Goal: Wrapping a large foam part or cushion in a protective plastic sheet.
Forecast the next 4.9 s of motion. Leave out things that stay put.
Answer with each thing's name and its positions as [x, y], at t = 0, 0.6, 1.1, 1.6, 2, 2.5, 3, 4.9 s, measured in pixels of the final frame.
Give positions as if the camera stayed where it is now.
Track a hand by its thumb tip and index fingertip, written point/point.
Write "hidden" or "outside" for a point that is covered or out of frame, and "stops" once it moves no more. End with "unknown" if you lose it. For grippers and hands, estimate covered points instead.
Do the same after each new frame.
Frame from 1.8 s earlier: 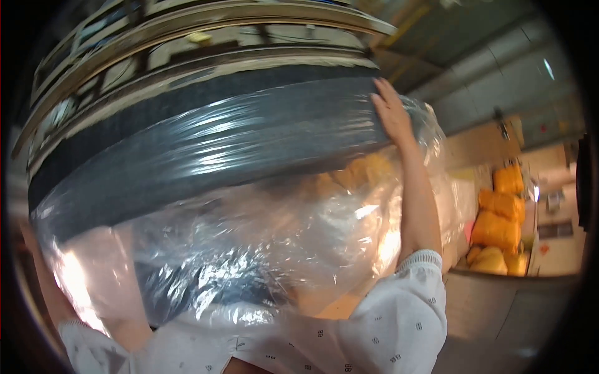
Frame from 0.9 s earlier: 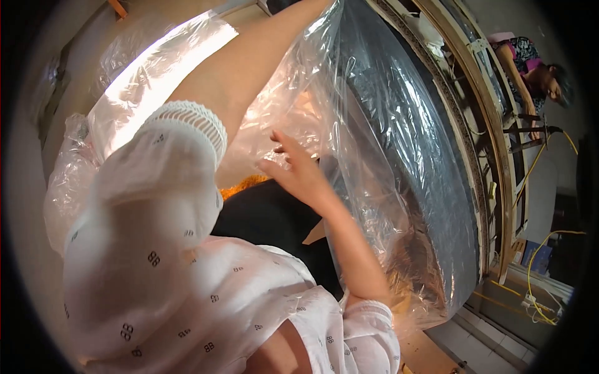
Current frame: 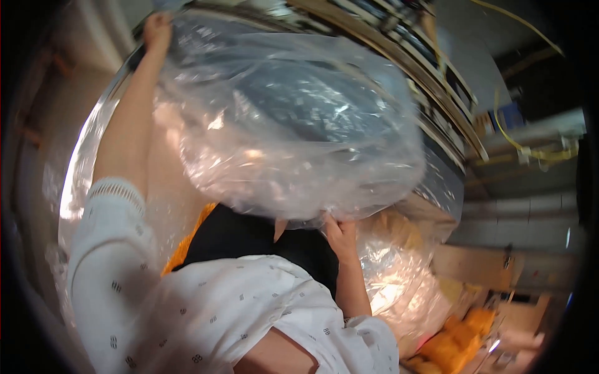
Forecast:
large clear plastic sheet: [295, 140] [314, 183] [356, 197] [334, 181] [326, 184] [331, 192] [327, 154] [361, 183]
left hand: [165, 14]/[160, 16] [153, 17]/[148, 18] [149, 21]/[147, 21] [130, 34]/[129, 31] [121, 32]/[120, 30] [79, 83]/[80, 77] [161, 21]/[158, 23] [241, 27]/[245, 16]
right hand: [335, 215]/[338, 206] [402, 247]/[395, 240] [481, 233]/[493, 226] [453, 190]/[463, 188] [449, 183]/[447, 186] [441, 175]/[443, 175] [465, 168]/[467, 165] [435, 178]/[434, 186]

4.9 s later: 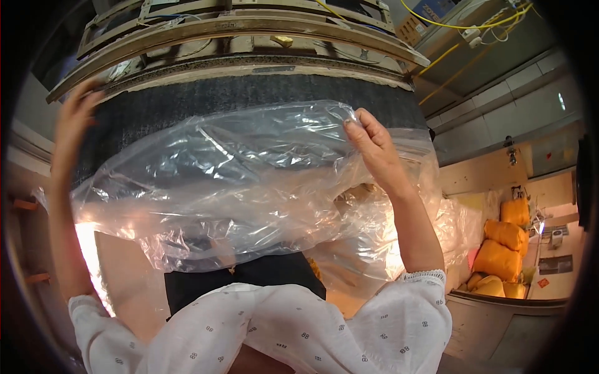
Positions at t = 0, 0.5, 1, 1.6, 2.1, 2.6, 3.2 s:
large clear plastic sheet: [248, 187] [304, 206] [336, 195] [240, 179] [178, 181] [135, 193] [155, 176]
left hand: [73, 123]/[74, 107] [146, 115]/[147, 112] [69, 113]/[64, 112] [51, 154]/[47, 157] [53, 139]/[52, 142] stops
right hand: [339, 123]/[345, 133] [388, 245]/[393, 246] [473, 107]/[475, 105] [404, 105]/[403, 101] [227, 97]/[227, 81] [119, 109]/[121, 121] [276, 98]/[265, 87]

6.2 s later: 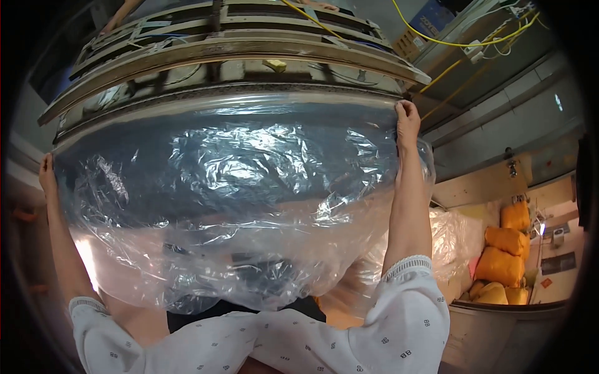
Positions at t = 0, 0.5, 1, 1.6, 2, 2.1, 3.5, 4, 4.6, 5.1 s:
large clear plastic sheet: [243, 201] [244, 186] [234, 187] [266, 217] [304, 230] [307, 232] [208, 218] [182, 212] [164, 230] [213, 238]
left hand: [47, 156]/[49, 153] [54, 138]/[53, 138] [31, 151]/[37, 149] [83, 107]/[85, 91] [279, 123]/[275, 122] [237, 116]/[234, 115] [68, 168]/[69, 171] [68, 149]/[71, 150] [69, 143]/[72, 143] [70, 144]/[71, 144]
right hand: [398, 104]/[399, 103] [396, 95]/[401, 98] [396, 88]/[392, 95] [384, 155]/[387, 163] [387, 268]/[394, 269] [393, 291]/[398, 290] [418, 121]/[426, 127] [141, 231]/[137, 212] [174, 256]/[180, 247] [431, 267]/[407, 224]

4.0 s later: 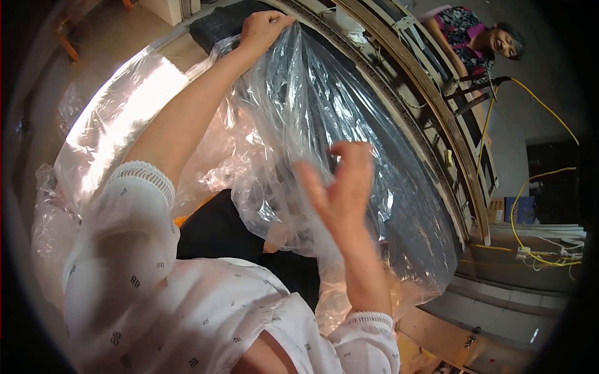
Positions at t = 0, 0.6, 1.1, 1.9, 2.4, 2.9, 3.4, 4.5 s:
large clear plastic sheet: [314, 168] [316, 174] [365, 222] [336, 220] [333, 222] [340, 219] [337, 218] [352, 191]
left hand: [292, 19]/[285, 22] [300, 19]/[293, 20] [288, 16]/[281, 15] outside outside outside [165, 3]/outside outside
right hand: [324, 163]/[345, 152] [307, 197]/[320, 198] [450, 324]/[460, 296] [406, 268]/[411, 270] [400, 266]/[399, 264] [429, 248]/[428, 251] [434, 234]/[435, 236] [461, 221]/[462, 228]

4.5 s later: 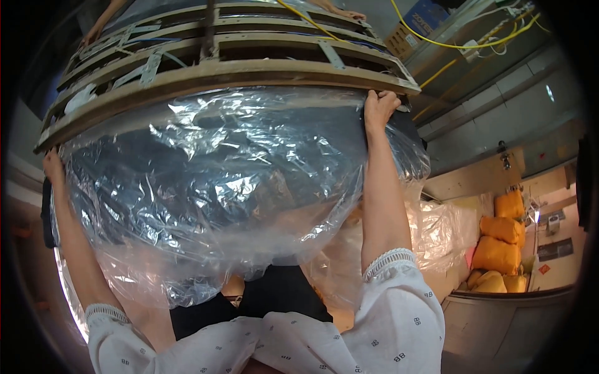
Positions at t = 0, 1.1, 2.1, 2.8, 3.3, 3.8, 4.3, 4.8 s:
large clear plastic sheet: [239, 192] [237, 227] [326, 253] [314, 256] [311, 213] [218, 233] [209, 208] [180, 241]
right hand: [372, 89]/[382, 94] [322, 161]/[318, 157] [371, 194]/[372, 187] [443, 219]/[443, 217] [405, 139]/[413, 128] [400, 106]/[397, 106] [241, 303]/[235, 279] [225, 271]/[227, 263]

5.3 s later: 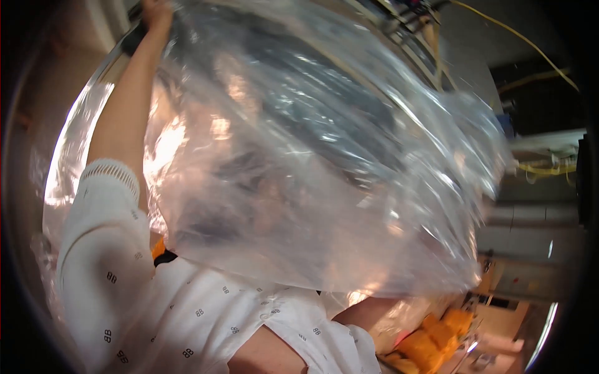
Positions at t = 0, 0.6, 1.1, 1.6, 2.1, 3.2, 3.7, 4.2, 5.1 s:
large clear plastic sheet: [309, 168] [361, 203] [322, 179] [319, 169] [316, 169] [328, 155] [297, 128] [298, 127] [261, 148]
left hand: outside outside [143, 10]/[141, 7] [135, 10]/[133, 8] [116, 15]/[115, 13] outside outside outside outside
right hand: [385, 248]/[392, 233] [485, 322]/[489, 322] [426, 227]/[439, 221] [440, 184]/[445, 185] [430, 162]/[432, 163] [455, 159]/[455, 158] [452, 169]/[451, 171] [460, 175]/[459, 177] [375, 260]/[377, 256]

